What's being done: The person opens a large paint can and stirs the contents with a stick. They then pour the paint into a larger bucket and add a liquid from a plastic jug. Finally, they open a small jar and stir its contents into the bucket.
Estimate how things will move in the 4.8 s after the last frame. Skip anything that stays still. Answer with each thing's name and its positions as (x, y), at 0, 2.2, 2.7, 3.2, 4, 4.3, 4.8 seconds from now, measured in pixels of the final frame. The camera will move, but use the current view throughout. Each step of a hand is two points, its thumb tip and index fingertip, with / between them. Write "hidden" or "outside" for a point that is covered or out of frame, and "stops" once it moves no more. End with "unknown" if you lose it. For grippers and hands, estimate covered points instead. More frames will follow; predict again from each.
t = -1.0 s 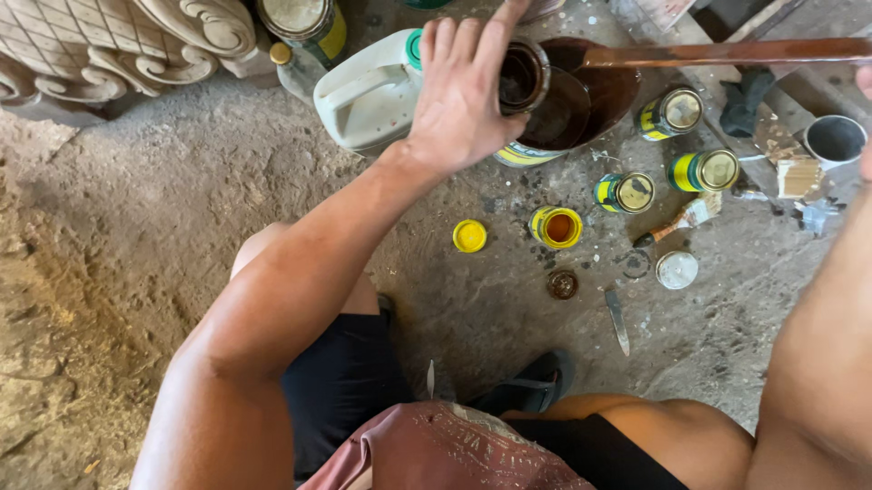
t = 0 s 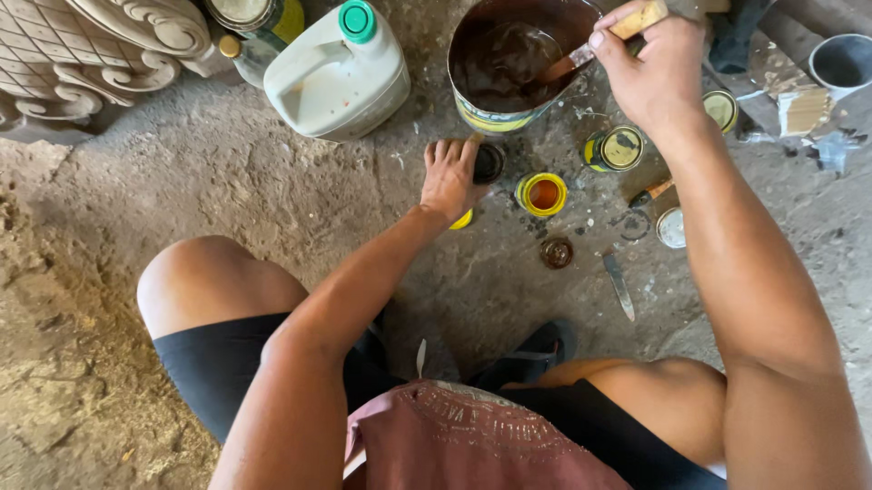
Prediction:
paint-stained wooden stirring stick: (599, 44) (546, 65) (542, 59) (538, 53) (560, 67) (559, 67) (558, 76)
small brown-stained metal lid: (556, 252) (556, 252) (556, 252) (549, 239) (530, 193) (501, 154) (490, 163)
left hand: (488, 195)/(480, 134) (452, 224)/(445, 182) (472, 247)/(474, 217) (564, 272)/(574, 253) (510, 211)/(506, 190) (472, 189)/(466, 165) (483, 178)/(457, 142)
right hand: (607, 46)/(605, 39) (558, 61)/(561, 49) unknown

